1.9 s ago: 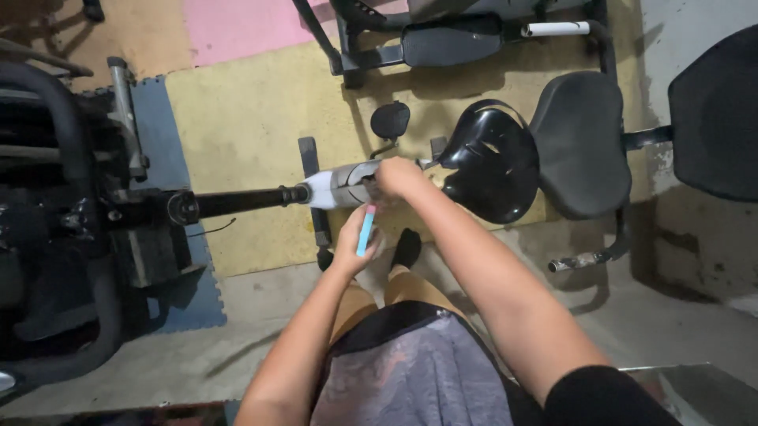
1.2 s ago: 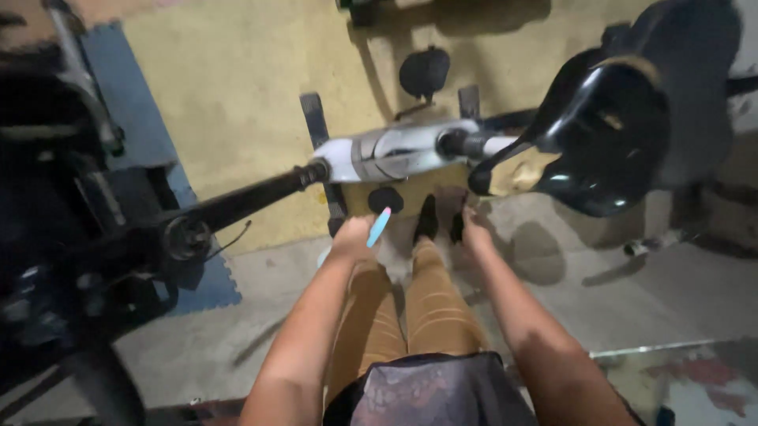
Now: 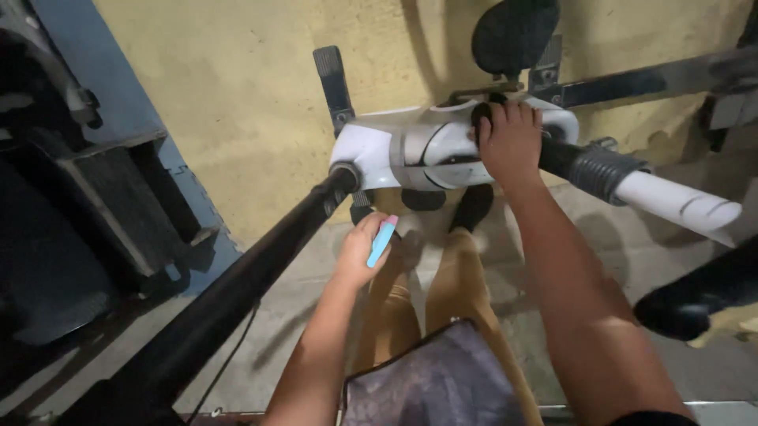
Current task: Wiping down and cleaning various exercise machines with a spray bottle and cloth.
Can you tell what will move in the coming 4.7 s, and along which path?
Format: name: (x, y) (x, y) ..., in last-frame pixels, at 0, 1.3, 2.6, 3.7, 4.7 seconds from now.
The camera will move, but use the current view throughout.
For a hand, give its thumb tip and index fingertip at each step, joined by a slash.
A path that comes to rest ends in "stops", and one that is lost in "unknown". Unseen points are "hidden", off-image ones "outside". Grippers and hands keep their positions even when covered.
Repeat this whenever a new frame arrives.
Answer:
spray bottle with blue and pink head: (380, 243) (370, 248) (403, 235) (486, 293) outside
black and brown cleaning cloth: (493, 118) (376, 147) (470, 194) (526, 246) outside
left hand: (386, 239)/(386, 217) (378, 250)/(376, 224) (411, 238)/(418, 212) (492, 301)/(499, 273) outside
right hand: (473, 128)/(483, 120) (383, 178)/(380, 152) (517, 175)/(502, 149) (555, 257)/(533, 232) outside

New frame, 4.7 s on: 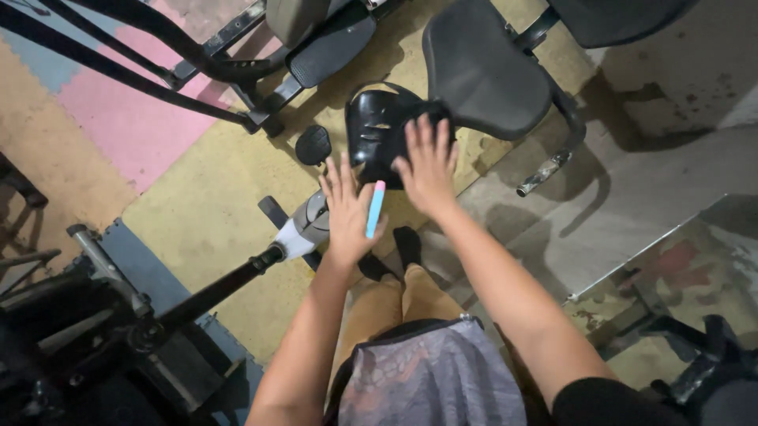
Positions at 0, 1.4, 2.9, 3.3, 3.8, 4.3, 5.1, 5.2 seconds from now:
spray bottle with blue and pink head: (373, 212) (378, 216) (406, 226) (453, 203) (486, 162) (483, 157) (468, 147) (469, 146)
black and brown cleaning cloth: (426, 133) (358, 111) (428, 188) (534, 165) (565, 104) (533, 94) (441, 97) (464, 54)
left hand: (385, 218)/(378, 189) (377, 227)/(374, 196) (405, 225)/(403, 200) (461, 209)/(465, 188) (492, 163)/(482, 158) (489, 162)/(479, 151) (475, 149)/(466, 127) (474, 147)/(464, 126)
right hand: (405, 157)/(419, 123) (347, 148)/(344, 139) (451, 175)/(436, 180) (587, 151)/(546, 137) (582, 96)/(566, 92) (516, 110)/(525, 97) (462, 113)/(441, 90) (478, 78)/(458, 57)

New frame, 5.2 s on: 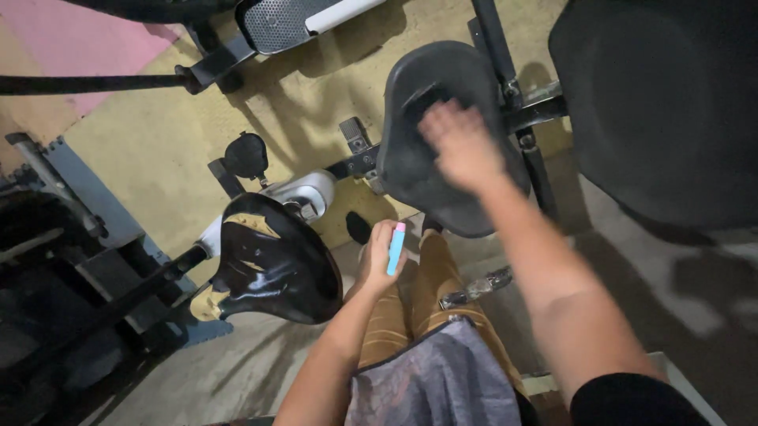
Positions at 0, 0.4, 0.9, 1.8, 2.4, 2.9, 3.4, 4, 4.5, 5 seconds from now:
spray bottle with blue and pink head: (394, 250) (397, 248) (398, 249) (401, 276) (418, 289) (447, 266) (453, 255) (429, 286) (414, 316) (420, 302)
black and brown cleaning cloth: (436, 116) (386, 129) (435, 114) (504, 183) (512, 267) (537, 200) (524, 140) (533, 229) (456, 262) (456, 296)
left hand: (401, 250)/(398, 223) (403, 249)/(399, 224) (403, 251)/(401, 224) (406, 283)/(413, 255) (422, 296)/(437, 274) (452, 272)/(462, 246) (458, 258)/(467, 231) (433, 294)/(449, 270) (414, 324)/(431, 305) (415, 312)/(430, 286)
right hand: (444, 152)/(427, 118) (393, 162)/(384, 122) (430, 151)/(428, 111) (504, 211)/(498, 186) (487, 279)/(515, 259) (528, 221)/(521, 212) (523, 158)/(539, 126) (526, 231)/(523, 227) (459, 272)/(460, 262) (468, 294)/(470, 276)

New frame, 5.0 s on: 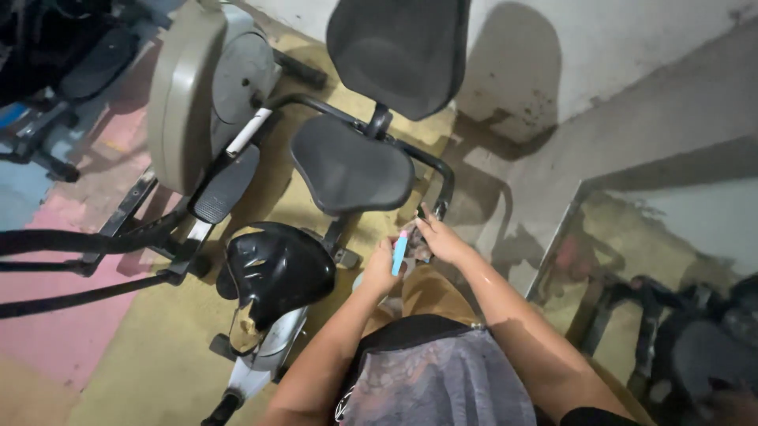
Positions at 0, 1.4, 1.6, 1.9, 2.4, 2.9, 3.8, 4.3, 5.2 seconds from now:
spray bottle with blue and pink head: (398, 254) (427, 143) (423, 144) (407, 145) (371, 157) (356, 149) (347, 149) (346, 149) (363, 199)
black and brown cleaning cloth: (417, 234) (409, 84) (407, 3) outside (360, 1) (326, 103) (366, 138) (274, 121) (325, 223)
left hand: (401, 264)/(394, 239) (437, 146)/(421, 126) (432, 147)/(418, 129) (415, 146)/(400, 127) (377, 155)/(362, 140) (359, 139)/(344, 133) (352, 144)/(336, 132) (350, 144)/(335, 135) (359, 191)/(344, 184)
right hand: (417, 221)/(415, 218) (422, 105)/(406, 95) (425, 31)/(399, 25) outside (333, 28)/(345, 15) (324, 115)/(331, 111) (361, 142)/(361, 128) (273, 113)/(276, 118) (347, 220)/(341, 227)

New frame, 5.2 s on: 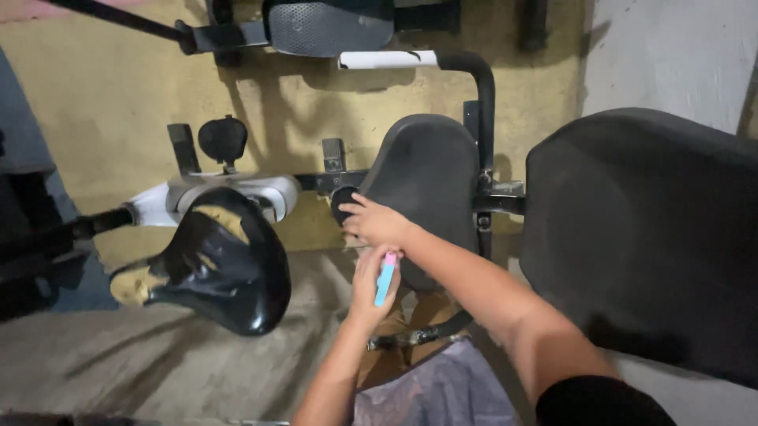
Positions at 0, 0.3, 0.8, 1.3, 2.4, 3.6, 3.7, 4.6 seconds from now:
spray bottle with blue and pink head: (385, 280) (383, 294) (383, 306) (397, 303) (552, 386) (684, 371) (669, 358) (661, 374)
black and brown cleaning cloth: (347, 207) (437, 108) (393, 212) (450, 225) outside outside outside (688, 151)
left hand: (394, 264)/(392, 244) (394, 284)/(390, 263) (393, 295)/(389, 274) (410, 297)/(410, 274) (557, 387)/(605, 378) (689, 392)/(732, 337) (679, 376)/(711, 333) (683, 385)/(702, 360)
right hand: (364, 233)/(354, 228) (427, 152)/(414, 133) (406, 237)/(387, 218) (433, 246)/(440, 220) outside outside outside (708, 167)/(659, 151)

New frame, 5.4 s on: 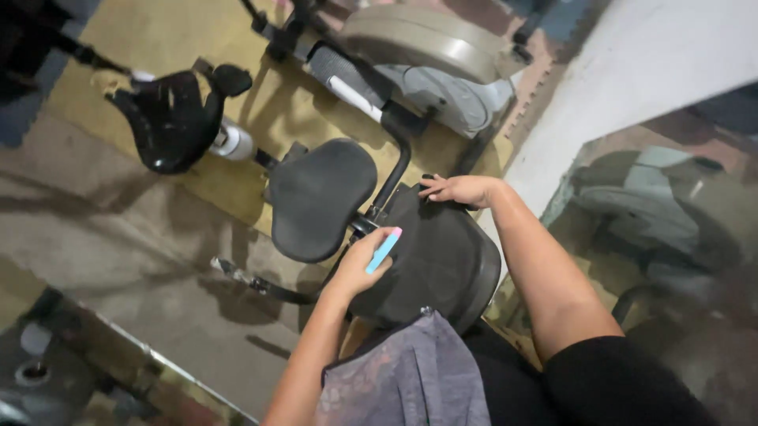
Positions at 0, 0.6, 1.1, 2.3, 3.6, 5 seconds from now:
spray bottle with blue and pink head: (381, 252) (355, 240) (273, 268) (205, 223) (171, 136) (139, 94)
black and brown cleaning cloth: (431, 185) (421, 183) (270, 234) (228, 204) (204, 79) (186, 87)
left hand: (388, 261)/(394, 232) (367, 247)/(362, 223) (281, 271)/(268, 257) (216, 233)/(211, 198) (172, 149)/(168, 117) (142, 96)/(133, 78)
right hand: (432, 201)/(420, 197) (400, 185)/(405, 188) (282, 213)/(266, 221) (248, 183)/(225, 180) (177, 92)/(180, 68) (162, 82)/(184, 92)

